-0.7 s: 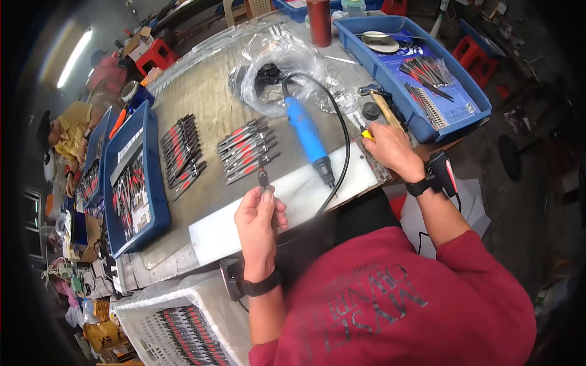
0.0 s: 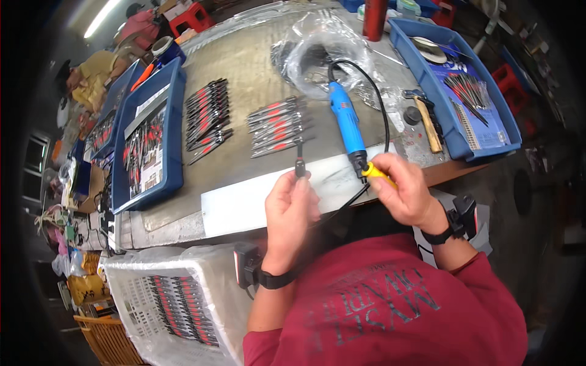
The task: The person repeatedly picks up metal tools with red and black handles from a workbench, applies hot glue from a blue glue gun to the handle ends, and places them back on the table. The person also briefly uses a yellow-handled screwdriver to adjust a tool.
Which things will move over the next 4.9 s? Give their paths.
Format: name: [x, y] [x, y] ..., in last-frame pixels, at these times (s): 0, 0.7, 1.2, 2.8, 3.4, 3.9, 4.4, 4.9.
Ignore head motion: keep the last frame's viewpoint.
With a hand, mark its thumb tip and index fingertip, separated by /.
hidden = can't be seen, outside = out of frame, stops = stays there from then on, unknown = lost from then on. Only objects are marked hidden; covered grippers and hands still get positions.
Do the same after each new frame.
yellow-handled screwdriver: [369, 170] [348, 188] [348, 189] [340, 186] [340, 187] [345, 177] [341, 185] [341, 185]
metal tool with red and black handle: [300, 170] [304, 174] [305, 174] [299, 171] [299, 171] [287, 167] [296, 171] [297, 172]
left hand: [304, 178]/[309, 175] [310, 183]/[309, 172] [310, 184]/[305, 171] [298, 180]/[293, 165] [299, 180]/[295, 167] [291, 176]/[285, 164] [299, 182]/[297, 169] [299, 184]/[295, 170]
right hand: [374, 178]/[373, 162] [357, 196]/[354, 185] [355, 196]/[352, 185] [342, 190]/[340, 197] [342, 188]/[340, 197] [346, 184]/[346, 186] [343, 191]/[343, 185] [342, 193]/[344, 189]

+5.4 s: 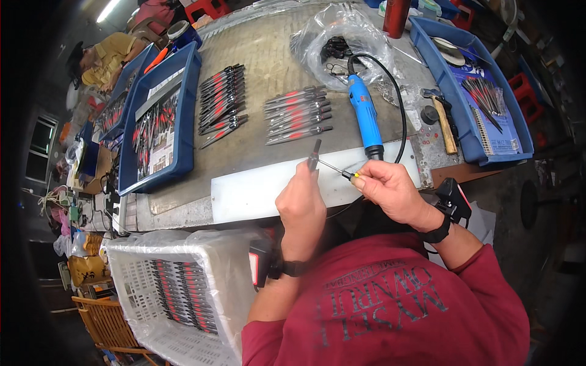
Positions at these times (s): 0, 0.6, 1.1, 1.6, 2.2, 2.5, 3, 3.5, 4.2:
yellow-handled screwdriver: [354, 178] [358, 178] [415, 150] [435, 133] [425, 136] [424, 137] [421, 142] [421, 142] hidden
metal tool with red and black handle: [312, 163] [316, 162] [297, 161] [309, 164] [311, 174] [313, 175] [317, 163] [231, 83] [135, 243]
left hand: [313, 173]/[310, 162] [317, 171]/[315, 161] [302, 170]/[298, 159] [312, 173]/[309, 160] [314, 184]/[311, 171] [317, 186]/[314, 173] [313, 178]/[309, 163] [240, 100]/[257, 116] [122, 230]/[124, 225]
right hand: [355, 180]/[358, 186] [360, 175]/[363, 185] [411, 155]/[407, 154] [431, 142]/[435, 135] [420, 143]/[425, 137] [420, 144]/[425, 138] [438, 135]/[438, 126] [429, 132]/[426, 123] [419, 137]/[414, 128]

